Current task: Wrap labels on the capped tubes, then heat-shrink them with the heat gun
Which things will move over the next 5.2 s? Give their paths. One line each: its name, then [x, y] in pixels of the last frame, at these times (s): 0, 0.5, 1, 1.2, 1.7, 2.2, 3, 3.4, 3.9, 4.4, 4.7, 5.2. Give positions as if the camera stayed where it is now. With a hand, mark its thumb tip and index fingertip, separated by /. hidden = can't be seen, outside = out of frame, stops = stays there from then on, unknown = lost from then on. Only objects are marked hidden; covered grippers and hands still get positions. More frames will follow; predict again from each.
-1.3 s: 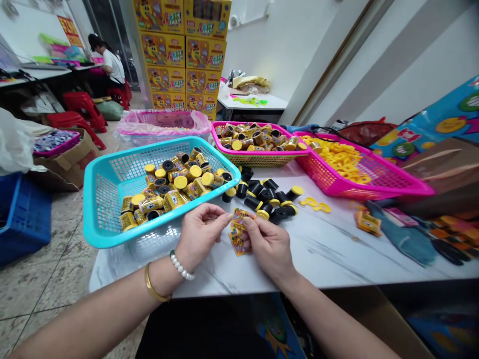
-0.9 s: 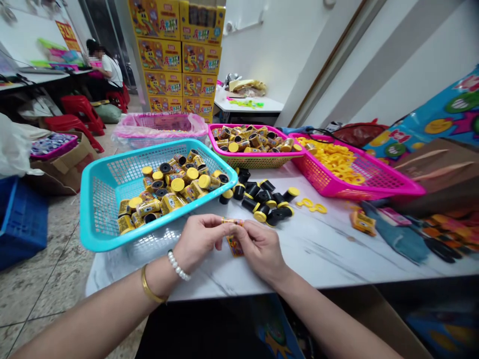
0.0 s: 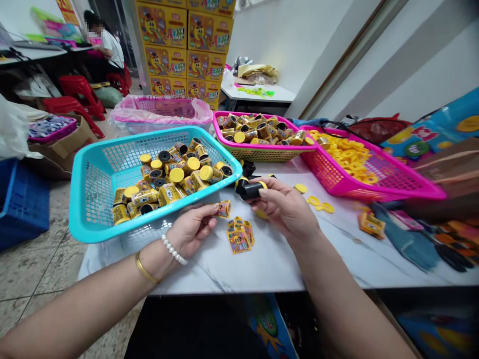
black tube with yellow cap: [253, 190] [239, 200] [239, 202] [239, 202] [241, 201] [227, 212] [227, 209] [223, 209] [222, 210] [226, 205] [225, 205] [226, 211]
left hand: [218, 208]/[220, 210] [219, 204]/[218, 206] [217, 203]/[214, 204] [219, 204]/[217, 206] [217, 199]/[215, 204] [238, 216]/[231, 215] [226, 199]/[219, 216] [234, 211]/[225, 208] [232, 210]/[224, 209] [224, 198]/[218, 216] [230, 201]/[222, 207] [228, 203]/[223, 218]
right hand: [253, 191]/[249, 182] [242, 198]/[241, 197] [243, 201]/[242, 198] [243, 198]/[243, 199] [240, 205]/[246, 196] [230, 223]/[227, 202] [235, 216]/[228, 205] [229, 216]/[227, 211] [227, 219]/[225, 215] [233, 215]/[228, 202] [228, 211]/[227, 209] [233, 216]/[233, 210]

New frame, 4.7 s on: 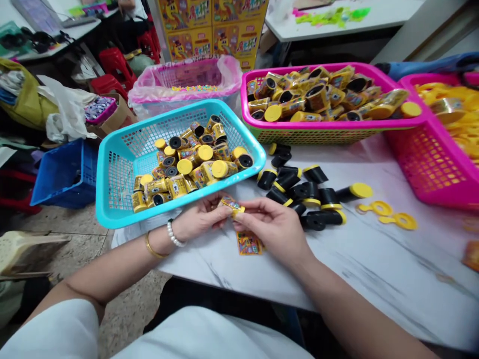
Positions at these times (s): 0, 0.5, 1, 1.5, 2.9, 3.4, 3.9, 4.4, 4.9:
yellow printed label sleeve: [230, 206] [229, 215] [223, 223] hidden hidden hidden hidden hidden hidden
black tube with yellow cap: [233, 208] [231, 218] [225, 224] hidden hidden hidden hidden hidden hidden
yellow printed label sleeve: hidden hidden hidden hidden [242, 235] [241, 227] [239, 228] [240, 230] [233, 229]
black tube with yellow cap: hidden hidden hidden hidden [286, 223] [293, 224] [307, 265] [343, 264] [300, 252]
black tube with yellow cap: hidden hidden hidden hidden hidden hidden [302, 233] [302, 233] [277, 239]
pile of flat yellow labels: [249, 242] [249, 242] [249, 242] [249, 243] [241, 250] stops
left hand: [237, 209]/[232, 208] [229, 214]/[230, 223] [226, 198]/[223, 228] [240, 243]/[238, 242] [242, 239]/[235, 238] [237, 227]/[233, 229] [234, 228]/[231, 230] [236, 230]/[233, 232] [237, 234]/[225, 239]
right hand: [234, 217]/[237, 211] [238, 225]/[241, 216] [225, 232]/[225, 218] [249, 199]/[247, 186] [248, 243]/[239, 246] [291, 225]/[294, 213] [298, 259]/[311, 257] [317, 251]/[329, 240] [280, 232]/[285, 249]

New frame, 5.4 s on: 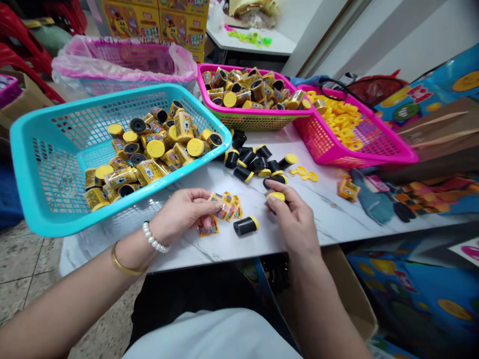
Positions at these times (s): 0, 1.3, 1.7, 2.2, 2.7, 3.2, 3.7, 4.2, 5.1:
yellow printed label sleeve: [219, 204] [222, 202] [221, 202] [222, 204] [217, 210] [213, 200] [212, 204] [215, 219] [217, 215]
black tube with yellow cap: [275, 201] [240, 208] [237, 205] [237, 211] [222, 214] [216, 203] [214, 207] [217, 224] [214, 219]
left hand: [222, 206]/[219, 208] [214, 196]/[216, 200] [216, 195]/[216, 200] [217, 189]/[212, 194] [235, 218]/[225, 209] [233, 206]/[223, 211] [234, 214]/[222, 212] [226, 191]/[222, 222] [225, 187]/[217, 223]
right hand: [266, 197]/[264, 186] [245, 210]/[247, 197] [237, 208]/[244, 199] [231, 217]/[244, 205] [230, 222]/[231, 198] [224, 217]/[225, 203] [223, 217]/[226, 201] [225, 222]/[222, 210] [224, 221]/[225, 216]

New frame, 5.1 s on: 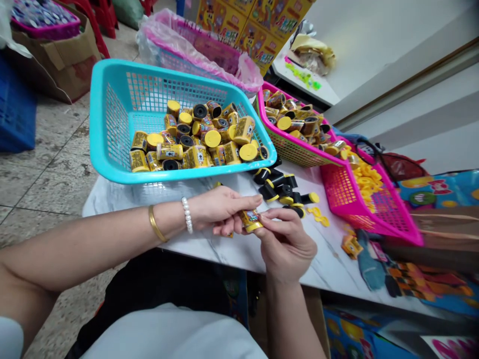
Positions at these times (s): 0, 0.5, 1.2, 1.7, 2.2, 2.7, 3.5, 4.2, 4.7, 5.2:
yellow printed label sleeve: hidden hidden hidden hidden hidden hidden [243, 213] [239, 220] [266, 216] [270, 211]
left hand: [267, 196]/[248, 226] [273, 199]/[248, 227] [271, 198]/[248, 220] [284, 210]/[252, 223] [264, 209]/[246, 223] [276, 213]/[245, 228] [228, 220]/[227, 215] [236, 216]/[233, 221] [263, 203]/[248, 210] [265, 210]/[255, 214]
right hand: [254, 227]/[263, 223] [259, 227]/[265, 218] [252, 229]/[257, 227] [255, 228]/[265, 222] [253, 233]/[250, 232] [248, 232]/[253, 231] [249, 221]/[246, 220] [240, 225]/[238, 231] [267, 225]/[282, 204] [271, 214]/[264, 219]

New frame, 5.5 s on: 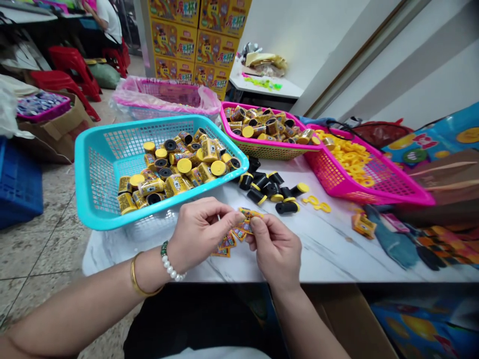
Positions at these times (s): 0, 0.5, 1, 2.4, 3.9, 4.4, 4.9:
black tube with yellow cap: [209, 205] [209, 205] [209, 205] [209, 205] [273, 206] [250, 213] [253, 216]
yellow printed label sleeve: [251, 215] [250, 216] [249, 214] [272, 270] [237, 207] [231, 210] [233, 210]
left hand: [241, 213]/[237, 222] [245, 221]/[239, 220] [241, 215]/[235, 214] [265, 276]/[269, 284] [234, 203]/[232, 208] [233, 203]/[228, 210] [233, 204]/[227, 211]
right hand: [252, 216]/[249, 231] [247, 221]/[246, 231] [251, 222]/[250, 232] [266, 200]/[249, 212] [269, 210]/[275, 201] [245, 221]/[258, 211] [247, 224]/[258, 212]

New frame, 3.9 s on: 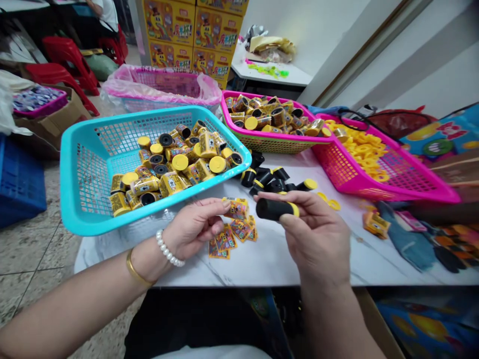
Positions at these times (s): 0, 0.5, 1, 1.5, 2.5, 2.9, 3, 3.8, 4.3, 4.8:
black tube with yellow cap: [277, 209] [251, 216] [254, 219] [256, 216] [256, 219] [262, 217] [270, 219] [233, 213] [240, 212] [235, 206]
yellow printed label sleeve: [237, 208] [230, 213] [232, 212] [231, 210] [233, 216] [244, 213] [249, 211] [228, 213] [236, 211] [230, 204]
left hand: [233, 204]/[232, 210] [232, 204]/[227, 212] [232, 205]/[226, 213] [228, 204]/[224, 207] [236, 208]/[229, 213] [238, 205]/[229, 212] [236, 203]/[227, 206] [252, 221]/[242, 213] [248, 217]/[238, 206] [244, 208]/[231, 204]
right hand: [273, 213]/[280, 203] [246, 225]/[260, 213] [248, 227]/[260, 215] [254, 220]/[257, 209] [253, 219]/[257, 209] [255, 223]/[264, 211] [261, 224]/[270, 213] [242, 224]/[238, 215] [243, 218]/[242, 207] [243, 215]/[241, 202]

